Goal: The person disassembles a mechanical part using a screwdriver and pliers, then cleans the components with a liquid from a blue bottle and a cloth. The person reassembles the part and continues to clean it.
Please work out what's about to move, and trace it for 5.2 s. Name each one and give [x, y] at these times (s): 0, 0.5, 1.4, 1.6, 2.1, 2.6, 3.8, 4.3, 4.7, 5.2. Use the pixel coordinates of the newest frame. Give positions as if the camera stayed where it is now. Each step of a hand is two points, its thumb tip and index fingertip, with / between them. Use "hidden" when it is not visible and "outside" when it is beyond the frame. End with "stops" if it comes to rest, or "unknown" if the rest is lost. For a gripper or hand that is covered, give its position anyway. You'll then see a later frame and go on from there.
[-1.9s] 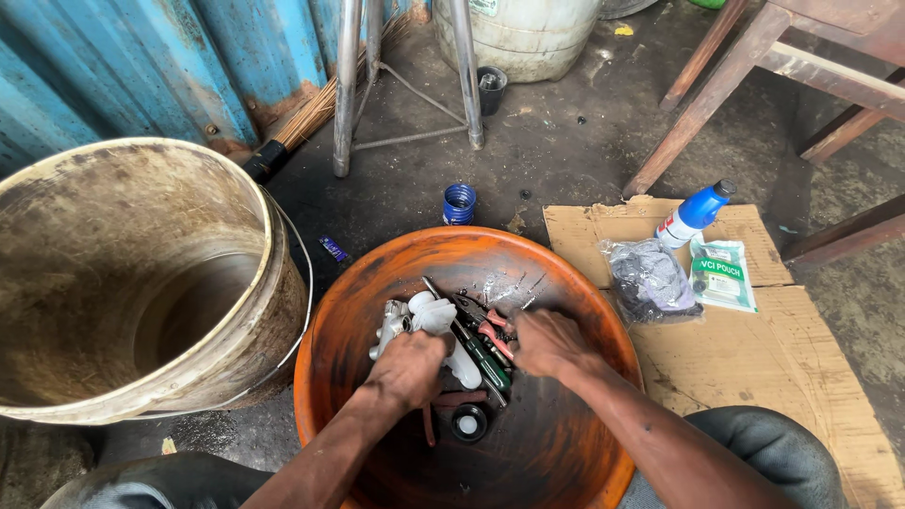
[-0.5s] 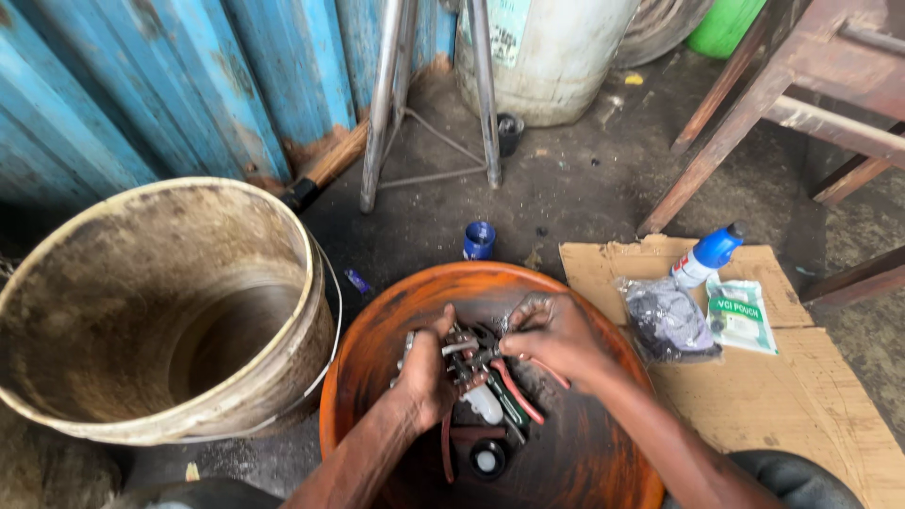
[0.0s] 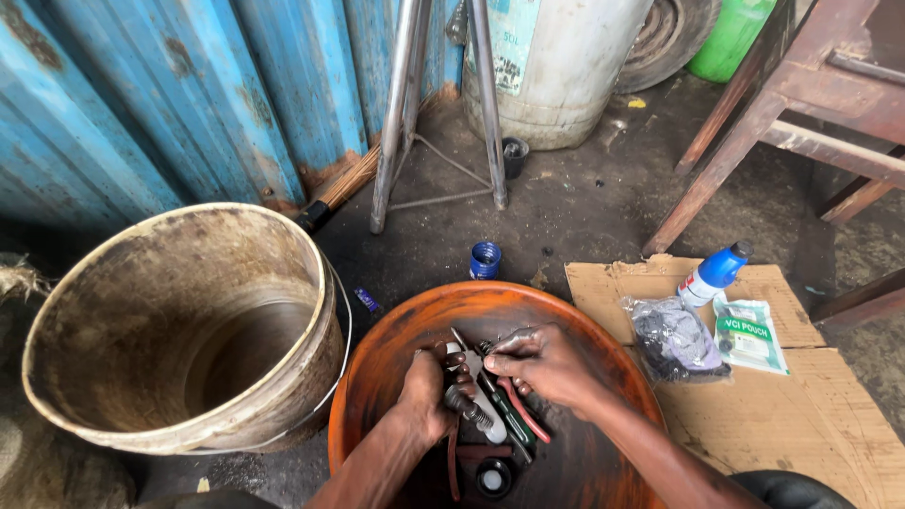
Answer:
blue plastic cup (cut bottle): [485, 262] [485, 262] [485, 262] [485, 262] [485, 262] [485, 262] [485, 262] [485, 262] [483, 262] [535, 369]
dark metal piston and spring parts: [461, 392] [433, 377] [452, 379] [455, 371] [307, 187] hidden hidden hidden hidden hidden
left hand: [439, 349]/[459, 357] [412, 326]/[438, 345] [423, 336]/[466, 357] [451, 324]/[466, 336] [273, 153]/[286, 153] [28, 153]/[103, 163] [461, 386]/[443, 365] [459, 363]/[452, 354] [410, 303]/[453, 337] [473, 348]/[483, 369]
right hand: [488, 369]/[490, 365] [473, 446]/[478, 421] [484, 374]/[491, 350] [511, 334]/[511, 322] [527, 370]/[527, 360] [525, 388]/[521, 371] [561, 401]/[531, 375] [514, 311]/[514, 288] [505, 272]/[497, 258] [534, 342]/[518, 329]

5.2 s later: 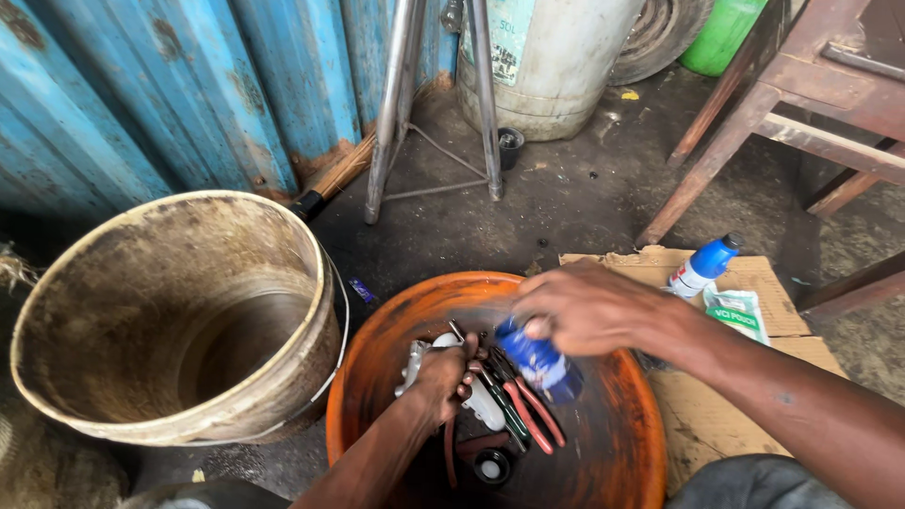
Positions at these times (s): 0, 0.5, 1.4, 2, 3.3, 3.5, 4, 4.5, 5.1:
blue plastic cup (cut bottle): [537, 359] [576, 417] [474, 335] [478, 334] [463, 333] [468, 334] [458, 325] [437, 290] [237, 286]
left hand: [471, 338]/[481, 359] [486, 346]/[503, 350] [461, 368]/[475, 307] [460, 358]/[488, 302] [469, 327]/[449, 317] [460, 327]/[463, 324] [450, 325]/[447, 317] [454, 322]/[438, 258] [196, 294]/[206, 255]
right hand: [534, 333]/[519, 319] [557, 380]/[534, 374] [504, 353]/[483, 356] [478, 346]/[480, 357] [492, 381]/[483, 348] [482, 379]/[478, 333] [511, 370]/[497, 358] [530, 347]/[500, 332] [512, 356]/[513, 353]

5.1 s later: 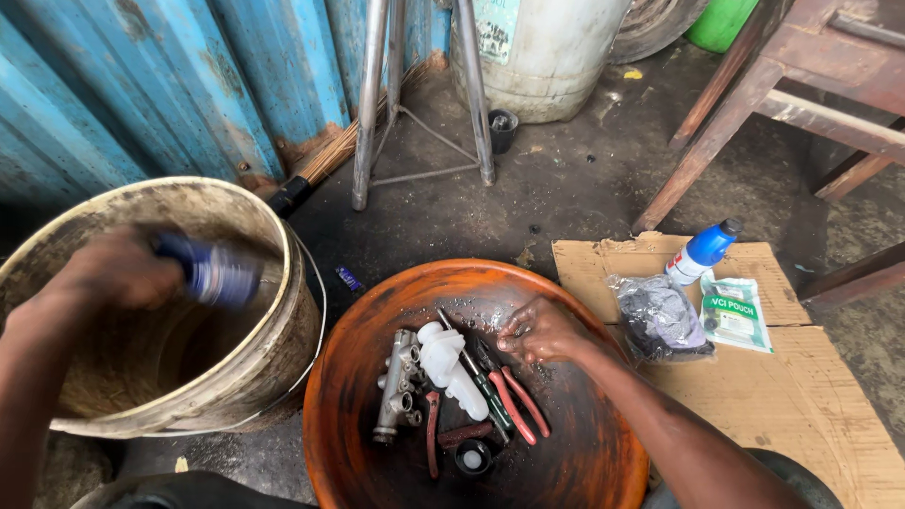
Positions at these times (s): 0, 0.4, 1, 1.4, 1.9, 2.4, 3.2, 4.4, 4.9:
blue plastic cup (cut bottle): [212, 271] hidden hidden hidden [261, 287] [331, 247] [326, 241] hidden [217, 262]
left hand: [167, 280]/[179, 239] [233, 376]/[242, 358] [259, 355]/[270, 338] [250, 357]/[247, 365] [256, 313]/[280, 287] [336, 292]/[346, 223] [344, 283]/[331, 227] [280, 342]/[286, 319] [216, 280]/[218, 245]
right hand: [500, 341]/[501, 338] [524, 340]/[501, 321] [513, 272]/[515, 238] [533, 289]/[523, 259] [498, 327]/[491, 317] [482, 332]/[466, 332] [464, 374]/[452, 371] [486, 365]/[490, 355] [516, 341]/[512, 345]

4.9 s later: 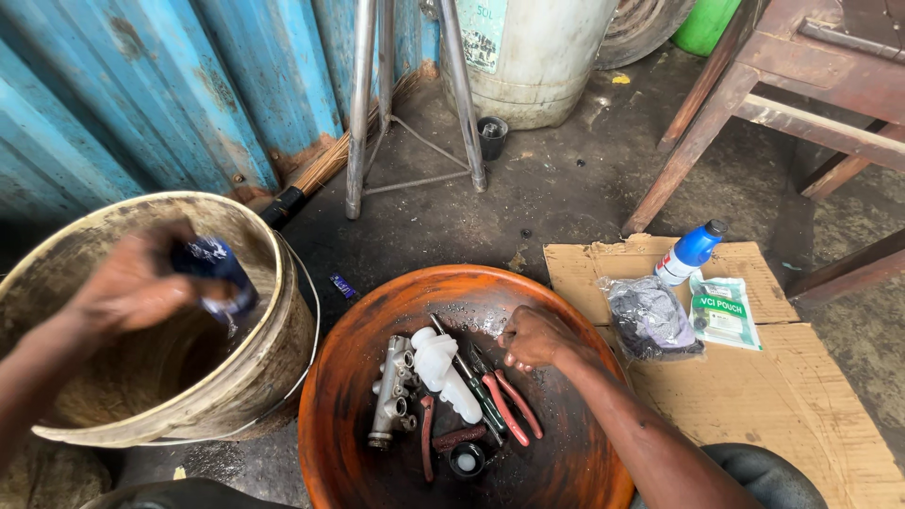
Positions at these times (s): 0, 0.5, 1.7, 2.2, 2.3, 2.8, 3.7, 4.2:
blue plastic cup (cut bottle): [215, 276] [388, 209] [424, 257] stops
white plastic fluid reservoir: [443, 372] [443, 372] [443, 372] [445, 369] [447, 360] [410, 349] [403, 361] [399, 366]
red-handled combination pliers: [505, 399] [505, 399] [505, 399] [505, 399] [505, 399] [496, 402] [494, 352] [499, 450]
left hand: [214, 293]/[216, 259] [415, 233]/[391, 197] [438, 329]/[413, 301] [447, 355]/[413, 353] [458, 344]/[419, 354] [401, 335]/[429, 328] [373, 338]/[415, 322] [367, 361]/[426, 331]
right hand: [509, 348]/[505, 352] [504, 352]/[508, 346] [484, 391]/[491, 370] [454, 403]/[473, 385] [454, 390]/[471, 379] [483, 409]/[494, 355] [516, 370]/[512, 333] [507, 417]/[514, 396]

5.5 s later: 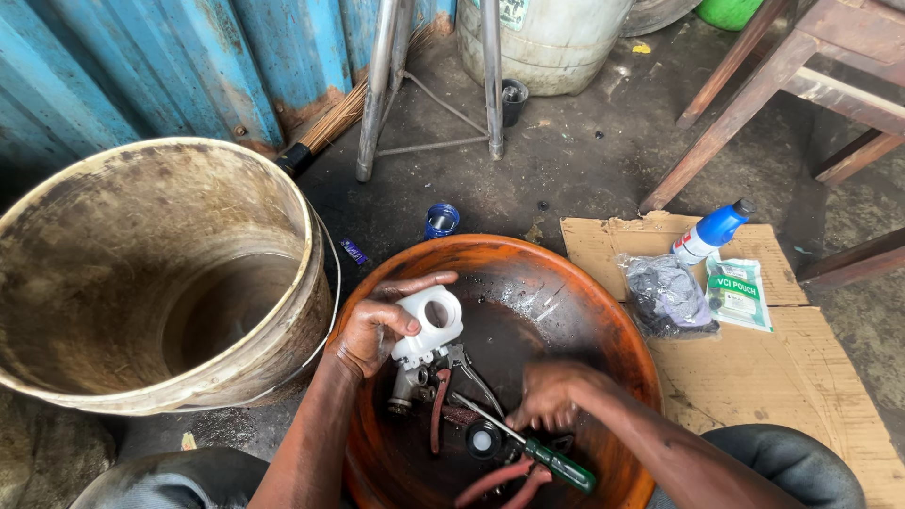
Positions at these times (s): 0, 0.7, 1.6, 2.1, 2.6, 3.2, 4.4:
white plastic fluid reservoir: [428, 325] [420, 313] [420, 313] [447, 341] [465, 346] [457, 349] [455, 337]
green-handled screwdriver: [537, 451] [489, 386] stops
dark red-handled circlip pliers: [447, 392] [447, 433] [469, 420] stops
left hand: [402, 332]/[452, 277] [395, 316]/[437, 261] [400, 325]/[438, 268] [435, 324]/[462, 300] [461, 337]/[481, 289] [461, 310]/[476, 292] [450, 305]/[463, 314]
right hand: [514, 424]/[540, 424] [436, 408]/[429, 380] [447, 315]/[441, 329] [471, 309]/[444, 302] [517, 357]/[491, 333] [499, 362]/[487, 353] [491, 374]/[475, 343]

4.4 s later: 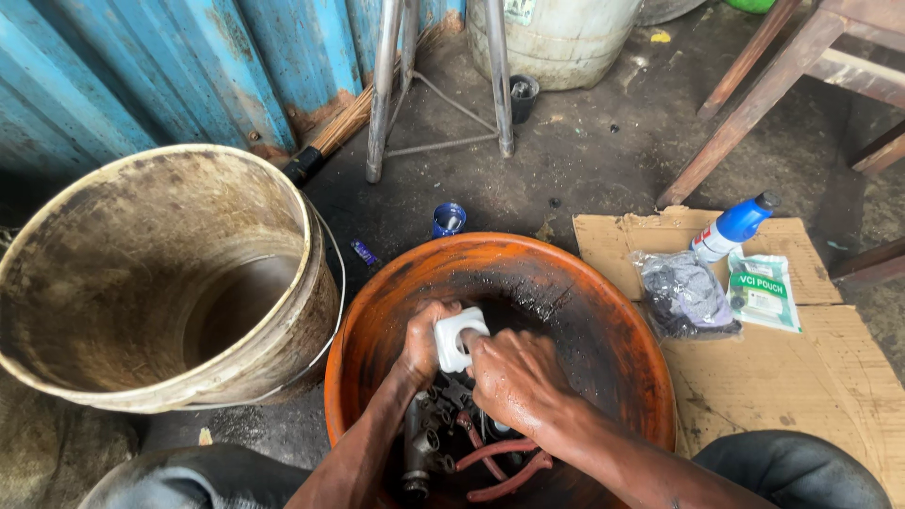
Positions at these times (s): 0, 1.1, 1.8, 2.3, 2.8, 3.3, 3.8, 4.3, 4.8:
white plastic fluid reservoir: [458, 339] [465, 309] [453, 304] [449, 313] [457, 308] [438, 293] [510, 311] [514, 290] [526, 298]
left hand: [452, 307]/[467, 316] [445, 274]/[454, 290] [438, 292]/[469, 284] [439, 282]/[462, 288] [470, 294]/[463, 286] [438, 271]/[451, 273] [420, 273]/[457, 301] [437, 275]/[448, 300] [478, 359]/[468, 324]
right hand: [492, 376]/[476, 345] [510, 338]/[488, 327] [460, 375]/[461, 351] [488, 359]/[479, 338] [480, 376]/[495, 363] [474, 337]/[472, 332] [511, 287]/[498, 300] [510, 273]/[507, 280] [514, 286]/[517, 295]

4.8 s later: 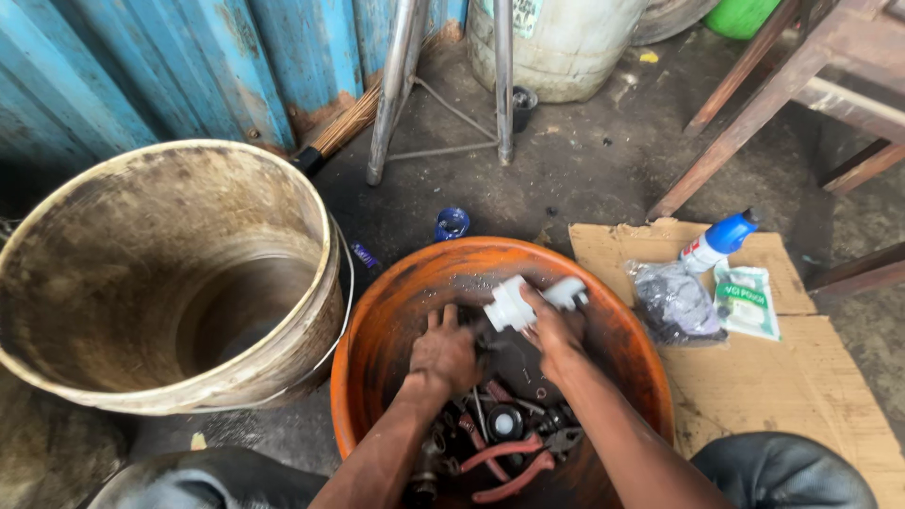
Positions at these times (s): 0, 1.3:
white plastic fluid reservoir: [529, 301] [491, 341]
left hand: [483, 360]/[473, 326] [463, 297]/[456, 298]
right hand: [518, 289]/[519, 298] [507, 308]/[493, 328]

